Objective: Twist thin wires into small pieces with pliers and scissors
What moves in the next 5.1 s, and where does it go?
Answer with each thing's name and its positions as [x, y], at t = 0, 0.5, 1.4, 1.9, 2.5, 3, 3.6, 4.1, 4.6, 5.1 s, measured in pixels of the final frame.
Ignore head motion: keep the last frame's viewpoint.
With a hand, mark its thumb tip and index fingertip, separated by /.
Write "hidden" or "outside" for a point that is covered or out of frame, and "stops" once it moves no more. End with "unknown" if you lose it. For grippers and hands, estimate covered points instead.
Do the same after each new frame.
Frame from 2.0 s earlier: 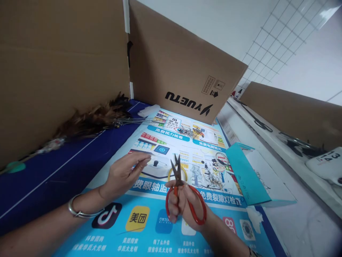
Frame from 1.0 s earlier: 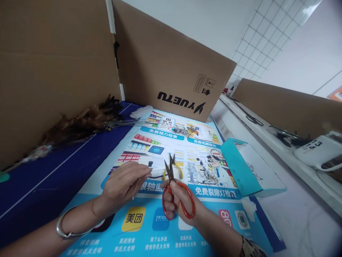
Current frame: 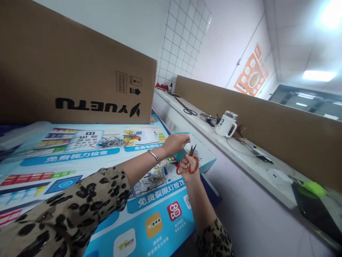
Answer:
red-handled scissors: [189, 161] [178, 166] [98, 243] stops
thin wire: hidden hidden [54, 175] [62, 182] [65, 186] [55, 181] [78, 190] [78, 190] [72, 195] [91, 183]
left hand: [190, 141]/[189, 142] [158, 141]/[158, 144] [41, 175]/[51, 180] [54, 178]/[59, 185] [52, 180]/[57, 187] [26, 177]/[35, 179] [56, 197]/[71, 195] [64, 198]/[66, 200] [45, 204]/[61, 202] [60, 190]/[76, 189]
right hand: [187, 156]/[187, 157] [171, 163]/[170, 163] [76, 215]/[78, 201] [78, 199]/[78, 197] [90, 192]/[83, 195] [100, 186]/[99, 190] [94, 189]/[89, 191] [90, 188]/[88, 186] [94, 191]/[89, 195] [109, 178]/[106, 182]

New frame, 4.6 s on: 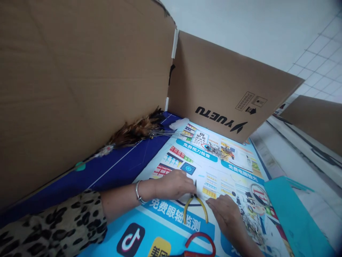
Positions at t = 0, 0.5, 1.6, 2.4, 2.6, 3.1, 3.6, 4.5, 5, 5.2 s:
thin wire: [201, 196] [207, 190] [225, 174] [227, 177] [221, 177] [219, 177] [224, 179] [257, 210] [247, 204] [243, 201]
left hand: [190, 191]/[195, 196] [193, 182]/[199, 188] [213, 169]/[214, 171] [208, 171]/[209, 174] [206, 173]/[207, 176] [207, 175]/[205, 177] [216, 181]/[214, 182] [254, 212]/[250, 210] [242, 202]/[239, 206] [235, 199]/[233, 200]
right hand: [214, 207]/[207, 204] [221, 199]/[214, 198] [236, 181]/[233, 183] [247, 192]/[244, 189] [243, 214]/[244, 214] [243, 221]/[242, 221] [254, 216]/[251, 217] [266, 208]/[262, 208] [257, 210]/[255, 210] [256, 208]/[249, 204]

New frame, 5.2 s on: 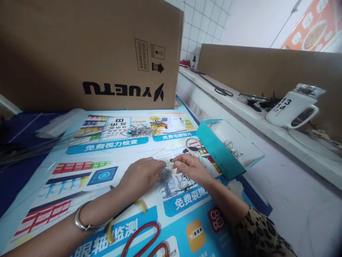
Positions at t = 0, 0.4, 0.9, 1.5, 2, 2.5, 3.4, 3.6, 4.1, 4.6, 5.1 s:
thin wire: [169, 163] [170, 167] [166, 172] [164, 173] [163, 174] [164, 170] [165, 166] [161, 160] [151, 161] stops
left hand: [161, 168]/[165, 168] [161, 170]/[165, 169] [163, 172]/[162, 180] [162, 176]/[162, 184] [156, 176]/[159, 182] [153, 172]/[161, 174] [156, 168]/[159, 169] [155, 159]/[156, 156] [148, 157]/[147, 159] [148, 157]/[147, 162] [148, 157]/[146, 162]
right hand: [177, 163]/[174, 163] [173, 170]/[171, 172] [172, 174]/[167, 176] [170, 176]/[165, 176] [168, 177]/[166, 179] [173, 175]/[171, 180] [175, 168]/[174, 171] [171, 162]/[171, 166] [155, 163]/[156, 168] [156, 167]/[156, 170] [157, 168]/[157, 171]

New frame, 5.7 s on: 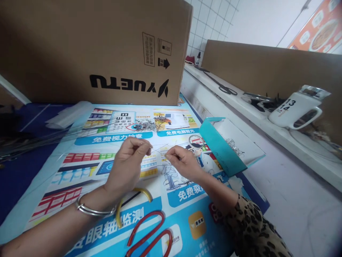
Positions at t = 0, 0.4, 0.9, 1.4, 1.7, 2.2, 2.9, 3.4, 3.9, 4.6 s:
thin wire: [159, 148] [155, 147] [155, 148] [156, 148] [157, 148] [157, 149] [163, 159] [163, 161] [161, 160] [156, 163]
left hand: [147, 144]/[143, 146] [140, 141]/[140, 143] [148, 149]/[149, 153] [150, 151]/[151, 155] [151, 151]/[151, 156] [152, 153]/[152, 157] [159, 158]/[159, 161] [162, 162]/[162, 161] [160, 160]/[160, 163] [154, 155]/[152, 158]
right hand: [170, 156]/[168, 159] [170, 165]/[167, 163] [178, 164]/[179, 165] [174, 167]/[176, 169] [179, 168]/[180, 169] [175, 169]/[177, 170] [168, 162]/[170, 159] [164, 164]/[164, 162] [163, 165]/[163, 163] [160, 175]/[160, 175]

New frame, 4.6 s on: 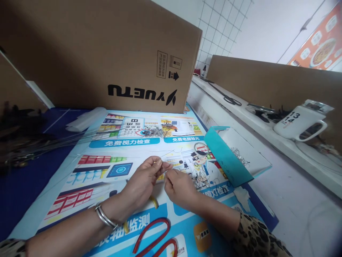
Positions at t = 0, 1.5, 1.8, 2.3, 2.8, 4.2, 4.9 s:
left hand: [164, 160]/[161, 163] [168, 164]/[167, 169] [168, 164]/[170, 167] [168, 170]/[172, 172] [166, 164]/[166, 170] [163, 159]/[163, 166] [165, 162]/[166, 165]
right hand: [168, 180]/[167, 181] [169, 171]/[170, 183] [170, 171]/[168, 179] [170, 176]/[169, 183] [168, 174]/[164, 181] [167, 177]/[166, 181] [169, 172]/[168, 175]

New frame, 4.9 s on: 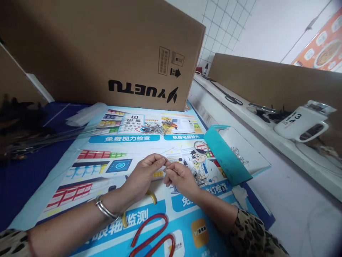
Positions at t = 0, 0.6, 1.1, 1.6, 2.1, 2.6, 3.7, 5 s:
thin wire: [167, 164] [166, 151] [166, 152] [167, 152] [168, 155] [171, 163] [169, 164] [168, 152]
left hand: [165, 159]/[166, 162] [160, 153]/[160, 156] [161, 154]/[161, 157] [162, 155]/[162, 159] [163, 157]/[165, 159] [168, 163]/[170, 163] [167, 161]/[167, 162] [160, 156]/[160, 158]
right hand: [169, 169]/[168, 172] [177, 176]/[179, 171] [182, 172]/[183, 173] [181, 173]/[182, 173] [180, 172]/[180, 172] [175, 171]/[175, 172] [166, 176]/[169, 172] [198, 162]/[199, 165]

